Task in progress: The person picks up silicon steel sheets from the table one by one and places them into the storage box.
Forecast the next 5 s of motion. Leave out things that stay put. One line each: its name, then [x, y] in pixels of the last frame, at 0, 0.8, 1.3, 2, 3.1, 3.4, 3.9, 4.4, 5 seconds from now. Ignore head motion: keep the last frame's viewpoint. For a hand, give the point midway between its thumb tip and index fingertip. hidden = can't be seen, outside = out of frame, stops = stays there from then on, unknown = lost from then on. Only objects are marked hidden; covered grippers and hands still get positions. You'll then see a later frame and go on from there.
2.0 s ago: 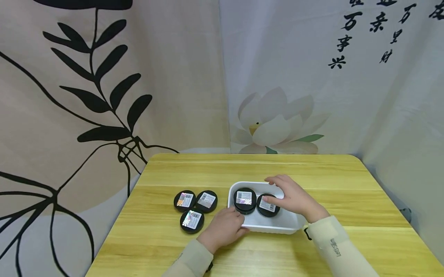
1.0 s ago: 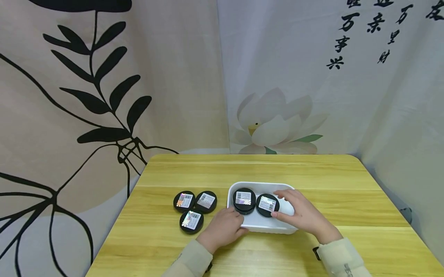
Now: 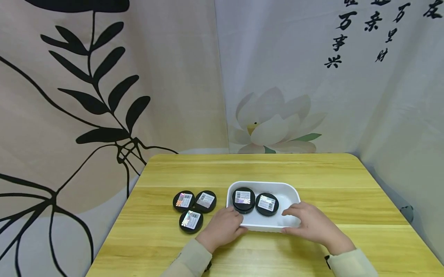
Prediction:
left hand: [238, 228] [238, 228] [238, 228] [239, 228] [239, 228] [239, 227] [239, 226] [238, 223] [234, 212]
right hand: [278, 222] [284, 233] [283, 233] [281, 231] stops

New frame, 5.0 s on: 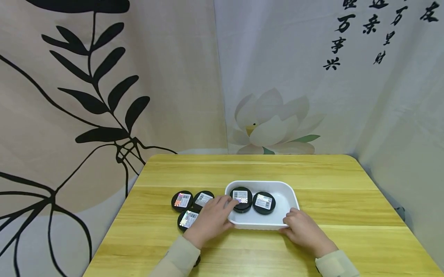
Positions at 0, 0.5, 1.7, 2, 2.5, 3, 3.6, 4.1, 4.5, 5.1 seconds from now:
left hand: [233, 212] [225, 207] [205, 205] [203, 203] [201, 200] unknown

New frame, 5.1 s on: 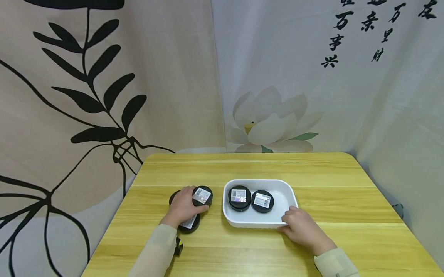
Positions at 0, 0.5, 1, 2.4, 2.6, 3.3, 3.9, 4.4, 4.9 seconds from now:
black round sheet with barcode label: [202, 196] [202, 190] [207, 186] [224, 178] [226, 178] [235, 180] [243, 182] [249, 182] [256, 184]
left hand: [198, 196] [199, 189] [204, 186] [221, 179] [224, 179] [232, 181] [240, 183] [246, 183] [253, 186]

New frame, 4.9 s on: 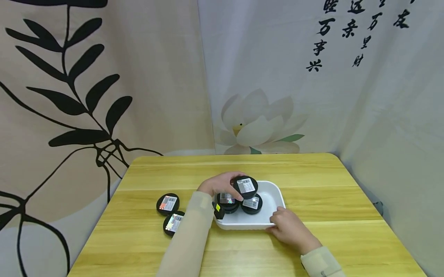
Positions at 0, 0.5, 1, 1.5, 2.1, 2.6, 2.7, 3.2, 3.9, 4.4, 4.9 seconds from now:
black round sheet with barcode label: [244, 186] [249, 190] [251, 191] [252, 193] [252, 197] stops
left hand: [242, 188] [246, 191] [249, 193] [249, 195] [249, 198] [249, 200] [248, 200] [248, 201] [251, 196] [253, 187] [246, 181]

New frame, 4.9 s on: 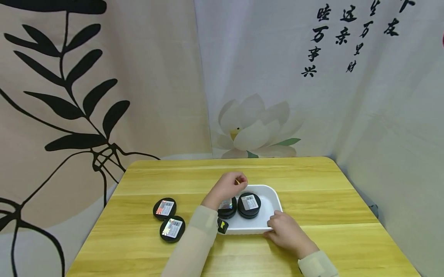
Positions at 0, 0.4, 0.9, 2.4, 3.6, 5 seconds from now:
left hand: [243, 184] [239, 186] [231, 188] [199, 197] [174, 199] [155, 204]

